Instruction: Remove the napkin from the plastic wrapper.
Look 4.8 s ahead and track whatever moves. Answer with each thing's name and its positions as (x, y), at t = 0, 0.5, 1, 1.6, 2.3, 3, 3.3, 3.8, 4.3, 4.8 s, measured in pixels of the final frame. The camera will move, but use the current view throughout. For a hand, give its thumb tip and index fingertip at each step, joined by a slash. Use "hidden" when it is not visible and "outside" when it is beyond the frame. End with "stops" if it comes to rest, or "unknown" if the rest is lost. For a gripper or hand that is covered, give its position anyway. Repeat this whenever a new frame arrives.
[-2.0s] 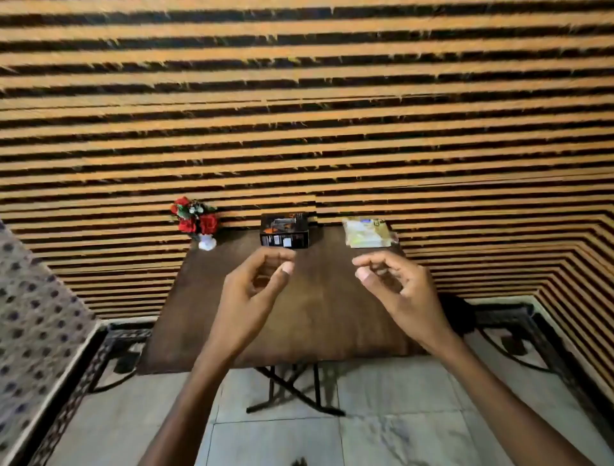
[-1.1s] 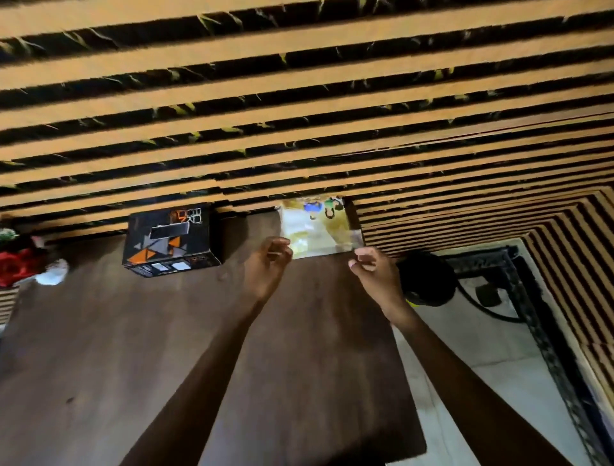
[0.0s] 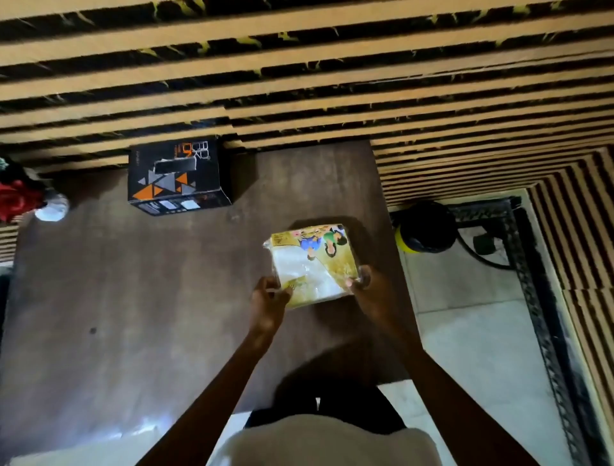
clear and yellow plastic wrapper: (313, 265) (306, 288) (305, 290) (317, 292) (328, 294) (321, 293) (317, 294) (299, 270) (324, 250) (335, 267)
white napkins with orange border: (311, 268) (307, 296) (307, 297) (314, 297) (326, 300) (313, 296) (312, 296) (394, 289) (342, 324) (336, 344)
left hand: (291, 289)/(282, 285) (301, 309)/(300, 278) (310, 313)/(308, 285) (329, 331)/(330, 332) (343, 327)/(343, 331) (275, 283)/(278, 281) (270, 283)/(274, 284) (245, 266)/(243, 271) (282, 280)/(277, 276) (285, 278)/(282, 272)
right hand: (347, 281)/(355, 276) (331, 309)/(335, 290) (334, 301)/(329, 305) (369, 323)/(368, 329) (352, 306)/(354, 308) (326, 291)/(324, 281) (324, 288)/(327, 282) (411, 294)/(418, 273) (365, 319)/(358, 294) (355, 339)/(355, 311)

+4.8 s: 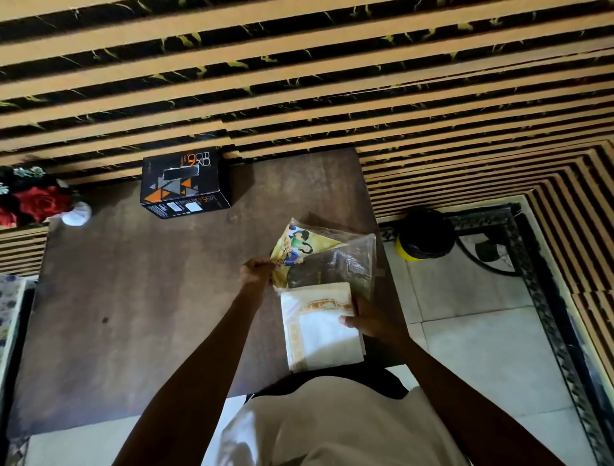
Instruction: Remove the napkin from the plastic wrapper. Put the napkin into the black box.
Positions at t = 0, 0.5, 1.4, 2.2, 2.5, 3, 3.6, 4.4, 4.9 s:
clear and yellow plastic wrapper: (323, 259) (310, 245) stops
white napkins with orange border: (321, 326) (320, 315) stops
black box with orange triangles: (185, 183) (185, 183) (185, 183) (178, 237) (171, 274) (161, 281) (164, 280) stops
left hand: (276, 269)/(274, 264) (270, 264)/(264, 263) (171, 216)/(157, 211) (145, 262)/(134, 249) (137, 305)/(124, 292) (184, 309)/(166, 253) (187, 309)/(174, 249) (192, 295)/(183, 251) (210, 297)/(212, 260)
right hand: (340, 321)/(342, 298) (337, 309)/(343, 296) (233, 210)/(244, 205) (195, 266)/(213, 238) (184, 313)/(206, 278) (188, 316)/(192, 240) (196, 312)/(190, 238) (212, 280)/(202, 266) (231, 291)/(233, 279)

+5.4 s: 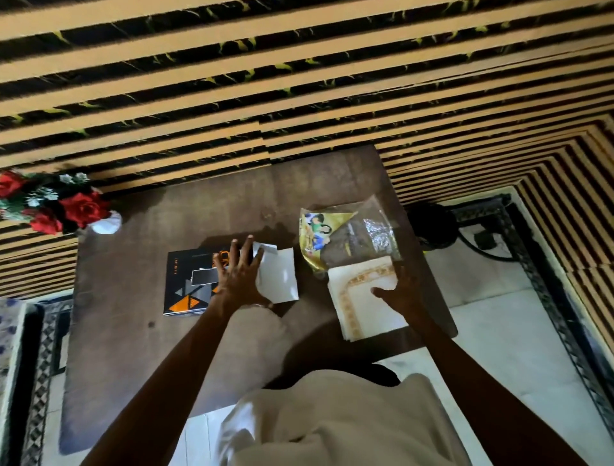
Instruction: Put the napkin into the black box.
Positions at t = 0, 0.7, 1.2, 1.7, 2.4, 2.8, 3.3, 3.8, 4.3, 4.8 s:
white napkins with orange border: (367, 298) (361, 304) (298, 261) (288, 243) (286, 279) (288, 283) (284, 268) (279, 282) stops
black box with orange triangles: (211, 281) (213, 280) (204, 278) (198, 278) stops
left hand: (272, 307)/(260, 247) (271, 307)/(260, 246) (263, 298)/(255, 243) (257, 307)/(246, 245) (257, 312)/(250, 247) (253, 291)/(251, 247) (244, 314)/(249, 247) (248, 307)/(247, 243) (251, 296)/(253, 275) (251, 285)/(250, 252)
right hand: (371, 291)/(393, 271) (370, 301)/(372, 294) (312, 271)/(310, 255) (305, 246)/(290, 243) (297, 287)/(298, 266) (298, 289)/(300, 271) (296, 271)/(299, 260) (286, 288)/(294, 270) (283, 269)/(297, 257) (285, 283)/(293, 264)

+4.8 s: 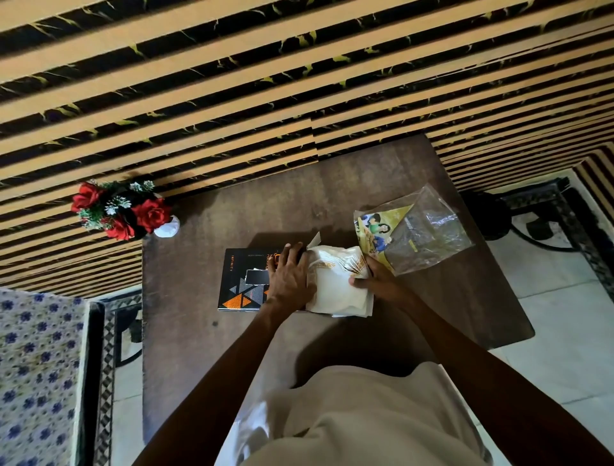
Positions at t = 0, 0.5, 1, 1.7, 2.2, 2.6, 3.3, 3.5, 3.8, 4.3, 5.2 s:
white napkins with orange border: (339, 281) (338, 289) (334, 279) (328, 289) (325, 288) (323, 287) (319, 292) stops
black box with orange triangles: (263, 280) (261, 280) (259, 278) (253, 281) stops
left hand: (313, 285)/(310, 252) (318, 280)/(308, 243) (317, 285)/(310, 250) (307, 260)/(297, 251) (298, 325)/(294, 258) (306, 323)/(298, 259) (308, 304)/(293, 254) (298, 310)/(299, 260) (296, 307)/(300, 256) (298, 278)/(304, 264) (281, 319)/(282, 252)
right hand: (348, 282)/(352, 262) (347, 292)/(352, 264) (346, 279)/(348, 258) (334, 283)/(341, 267) (338, 283)/(343, 265) (334, 285)/(337, 266) (323, 274)/(326, 278) (320, 272)/(321, 277) (320, 275)/(324, 276) (318, 281)/(319, 281) (320, 284)/(324, 288)

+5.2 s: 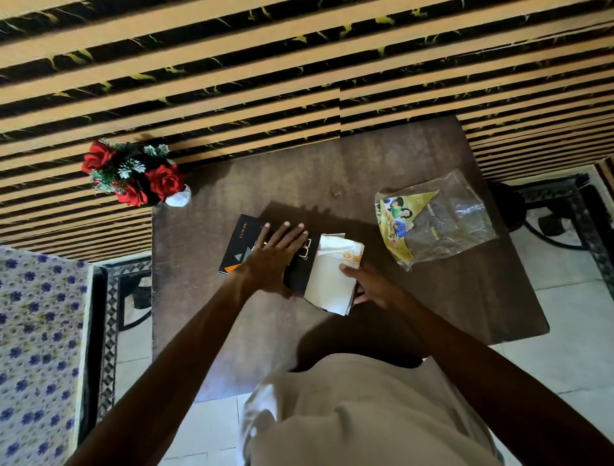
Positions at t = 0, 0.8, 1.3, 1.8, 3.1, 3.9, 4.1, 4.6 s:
white napkins with orange border: (332, 275) (329, 267) (329, 267) (326, 264) (322, 265) (321, 264) (321, 262) (320, 259)
right hand: (339, 267)/(340, 270) (320, 240)/(334, 247) (320, 259)/(323, 256) (319, 265)/(321, 253) (316, 262)/(312, 255) (309, 278)/(311, 255) (309, 278)/(315, 251) (301, 287)/(321, 249)

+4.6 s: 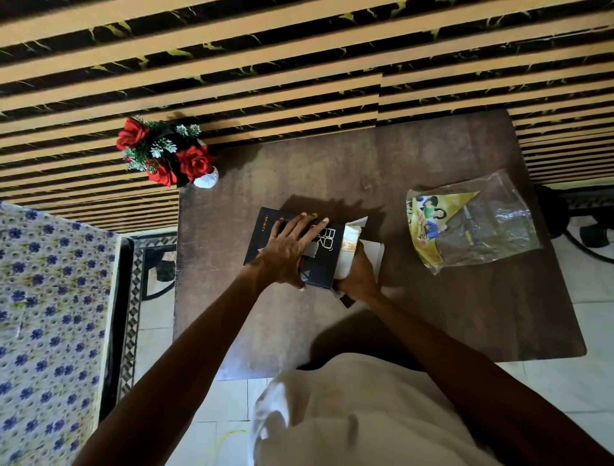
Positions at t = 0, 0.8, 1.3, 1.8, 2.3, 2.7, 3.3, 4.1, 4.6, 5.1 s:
white napkins with orange border: (345, 255) (353, 261) (345, 262) (326, 254) (277, 232) (277, 230) (289, 254) (289, 254) (280, 252) (282, 162)
black box with orange triangles: (294, 248) (295, 248) (292, 246) (298, 244) (302, 244) (302, 244) (295, 246) (292, 243) (296, 246) (313, 197)
left hand: (307, 289)/(321, 217) (308, 287)/(322, 216) (304, 289)/(302, 211) (292, 270)/(254, 220) (293, 269)/(255, 216) (293, 271)/(258, 216) (321, 288)/(313, 217) (339, 264)/(338, 226) (272, 229)/(266, 223) (289, 195)/(279, 183)
right hand: (322, 281)/(346, 243) (322, 282)/(346, 242) (329, 268)/(335, 246) (345, 233)/(349, 230) (329, 237)/(325, 239) (334, 237)/(330, 242) (369, 271)/(400, 252) (342, 265)/(357, 262) (341, 238)/(345, 227) (336, 197)/(359, 176)

